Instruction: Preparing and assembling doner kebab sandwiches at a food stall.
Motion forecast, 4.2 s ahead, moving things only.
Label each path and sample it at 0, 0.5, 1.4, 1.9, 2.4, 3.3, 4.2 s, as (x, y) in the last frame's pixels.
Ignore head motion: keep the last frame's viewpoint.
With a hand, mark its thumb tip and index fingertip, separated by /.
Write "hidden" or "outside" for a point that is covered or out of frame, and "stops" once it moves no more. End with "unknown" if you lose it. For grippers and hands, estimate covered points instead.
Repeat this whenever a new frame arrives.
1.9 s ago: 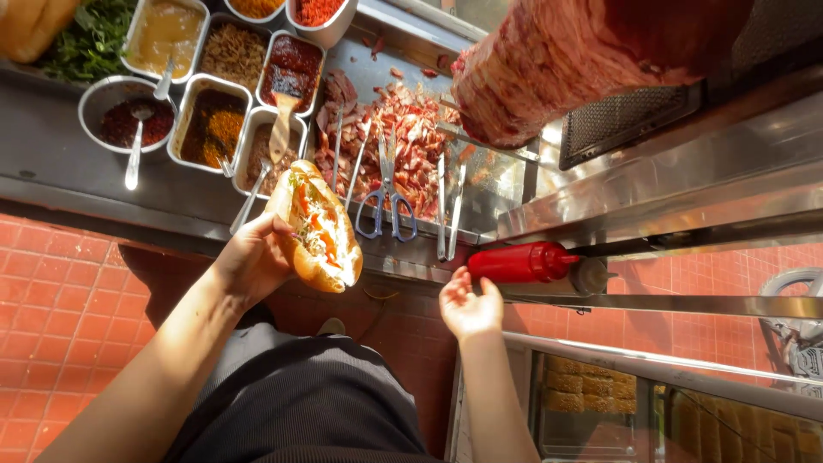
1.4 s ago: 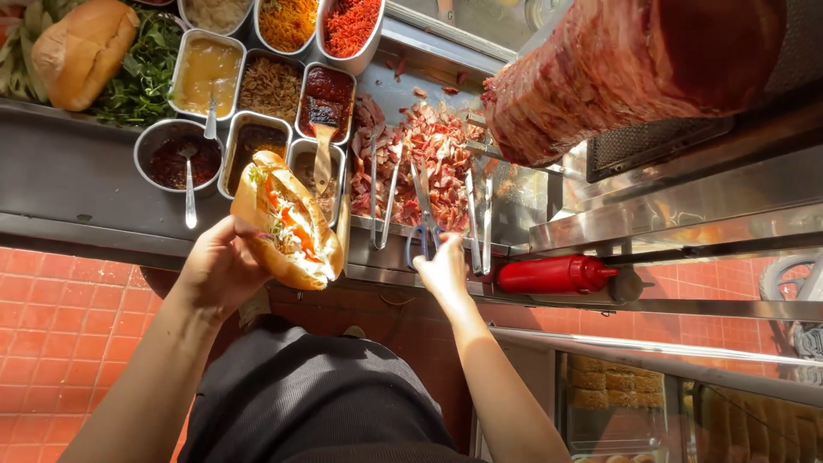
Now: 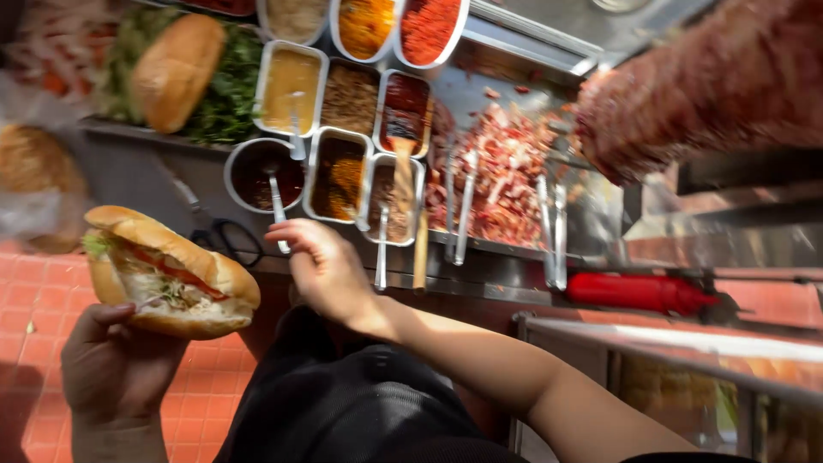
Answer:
filled baguette sandwich: (171, 273) (379, 218) (420, 259) (429, 267) (469, 264) (486, 197) (476, 220)
metal tongs: (459, 208) (469, 197) (499, 213) (492, 219) (498, 218) (535, 280) (501, 240)
left hand: (138, 301)/(158, 250) (340, 225)/(356, 200) (392, 267)/(410, 241) (405, 272)/(419, 249) (453, 263)/(467, 240) (467, 206)/(481, 186) (464, 226)/(460, 185)
right hand: (296, 253)/(278, 236) (464, 242)/(477, 239) (501, 246)/(520, 232) (506, 249)/(522, 231) (511, 249)/(523, 232) (562, 322)/(571, 296) (530, 295)/(540, 268)

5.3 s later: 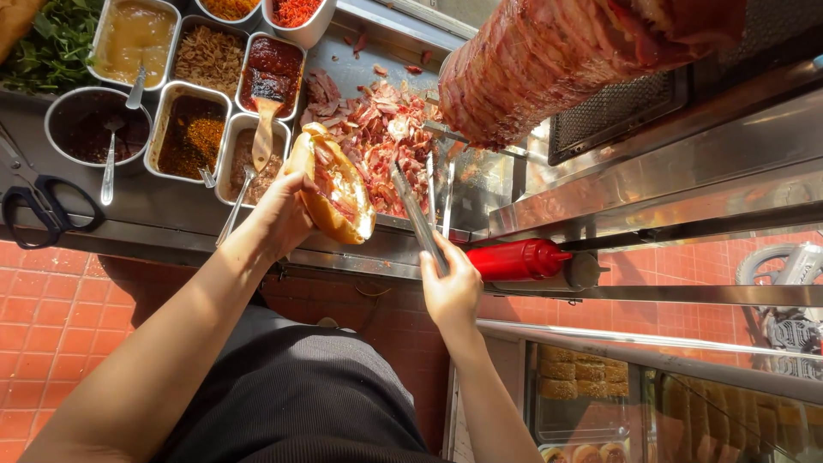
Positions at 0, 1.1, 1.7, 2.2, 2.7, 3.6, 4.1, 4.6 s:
filled baguette sandwich: (332, 184) (327, 190) (266, 270) outside outside outside hidden hidden
metal tongs: (418, 219) (403, 225) (350, 314) outside outside outside outside outside
left hand: (312, 186)/(317, 154) (306, 178)/(318, 148) (219, 276)/(257, 239) outside outside outside outside outside
right hand: (424, 253)/(435, 230) (407, 256)/(418, 236) (384, 364)/(387, 320) outside outside outside outside outside

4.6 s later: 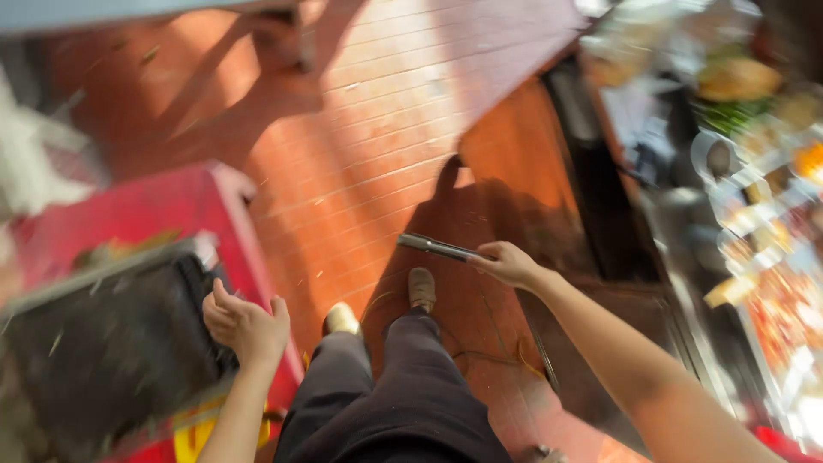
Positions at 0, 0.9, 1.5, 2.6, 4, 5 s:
filled baguette sandwich: (737, 80) (737, 80) (749, 87) (775, 234) (714, 189) (759, 194)
metal tongs: (440, 248) (821, 326) (813, 306) stops
metal sauce spoon: (724, 237) (724, 237) (724, 237) hidden (728, 231) (794, 219)
left hand: (282, 295)/(220, 282) (740, 332)/(745, 297) (777, 92)/(797, 67) outside/(820, 212) (780, 177)/(765, 167) outside/(805, 159)
right hand: (461, 268)/(473, 275) (789, 339)/(792, 342) outside outside (783, 235)/(775, 248) outside

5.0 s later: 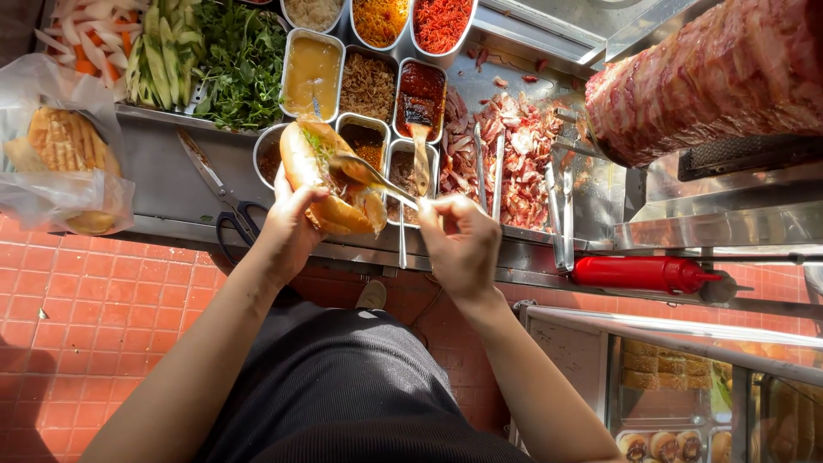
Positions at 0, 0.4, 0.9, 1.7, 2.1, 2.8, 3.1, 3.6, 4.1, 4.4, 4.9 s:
filled baguette sandwich: (332, 179) (328, 178) (339, 180) (463, 214) (489, 228) (492, 201) (492, 200) (508, 186) (527, 184) (528, 168) (526, 181)
metal tongs: (489, 174) (489, 174) (489, 174) (547, 218) (530, 219) (521, 214) (527, 205) (591, 210) (590, 216) (592, 229) (584, 219)
metal sauce spoon: (375, 180) (374, 158) (362, 201) stops
left hand: (322, 191)/(299, 149) (318, 190)/(298, 146) (327, 191)/(323, 148) (460, 221)/(446, 191) (485, 236)/(469, 202) (487, 203)/(480, 172) (486, 198)/(481, 173) (514, 184)/(496, 159) (518, 189)/(509, 157) (515, 179)/(510, 149) (522, 192)/(508, 149)
right hand: (426, 203)/(426, 215) (404, 198)/(410, 207) (393, 222)/(396, 211) (544, 244)/(563, 222) (530, 249)/(540, 229) (519, 239)/(534, 218) (519, 236)/(531, 217) (581, 245)/(590, 226) (585, 258)/(599, 234) (588, 275)/(597, 251) (588, 263)/(576, 245)

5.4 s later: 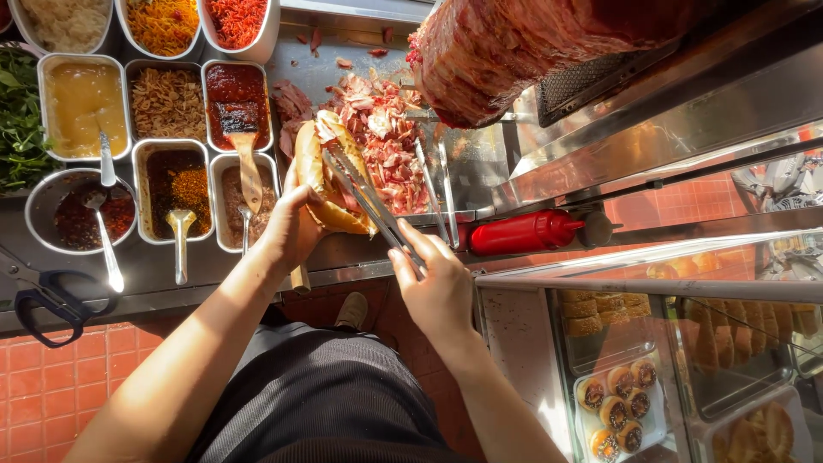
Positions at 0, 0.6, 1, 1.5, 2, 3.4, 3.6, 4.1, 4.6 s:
filled baguette sandwich: (334, 174) (321, 177) (322, 190) (455, 255) (473, 243) (459, 236) (466, 239) (455, 245) (436, 236)
metal tongs: (370, 206) (351, 194) (360, 172) (362, 181) stops
red squeeze bottle: (525, 233) (525, 233) (525, 233) (525, 233) (525, 233) (525, 233) (525, 233) (540, 230) (558, 276)
white squeeze bottle: (593, 229) (593, 229) (593, 229) (584, 235) (620, 294) (589, 278) (597, 243) (593, 232) (593, 232)
left hand: (315, 191)/(311, 146) (306, 187)/(293, 144) (302, 191)/(322, 182) (441, 257)/(447, 217) (467, 253)/(462, 205) (441, 246)/(447, 208) (449, 249)/(453, 214) (439, 249)/(438, 214) (416, 239)/(420, 199)
right hand: (394, 260)/(402, 224) (371, 232)/(378, 204) (379, 214)/(398, 191) (574, 251)/(543, 245) (621, 299)/(610, 277) (612, 274)/(574, 262) (596, 240)/(557, 237) (551, 235)/(505, 231) (540, 281)/(549, 260)

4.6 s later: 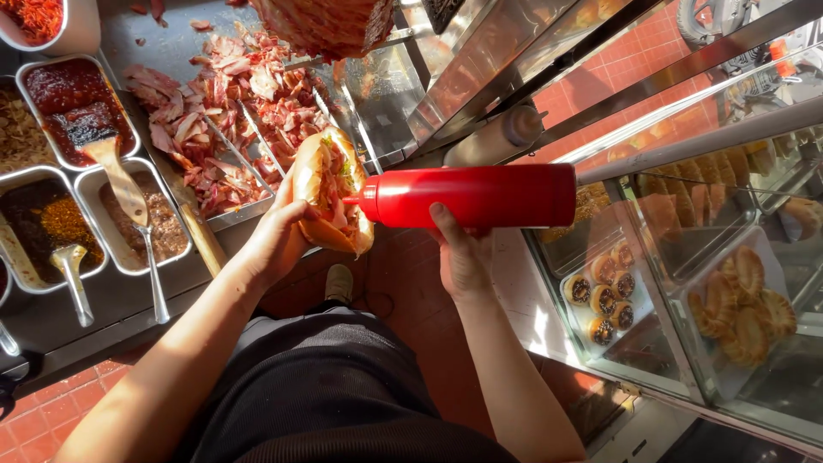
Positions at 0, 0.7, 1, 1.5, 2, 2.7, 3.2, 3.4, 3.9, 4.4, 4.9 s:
filled baguette sandwich: (333, 193) (340, 190) (337, 201) (145, 194) (76, 254) outside outside outside outside outside hidden
metal tongs: (249, 148) (249, 148) (249, 148) (249, 148) (251, 160) (226, 181) (117, 456) outside outside outside outside
red squeeze bottle: (465, 197) (463, 148) (476, 159) (446, 162) (434, 168) (434, 168) (434, 168) hidden hidden hidden hidden
left hand: (305, 204)/(306, 157) (314, 202)/(310, 149) (312, 221)/(309, 161) (109, 213)/(142, 179) (21, 287)/(60, 238) outside outside outside outside outside outside
right hand: (444, 208)/(454, 182) (411, 175)/(428, 150) (449, 163)/(460, 140) (451, 158)/(403, 190) (268, 201)/(279, 183) (208, 268)/(214, 251) outside outside outside outside outside

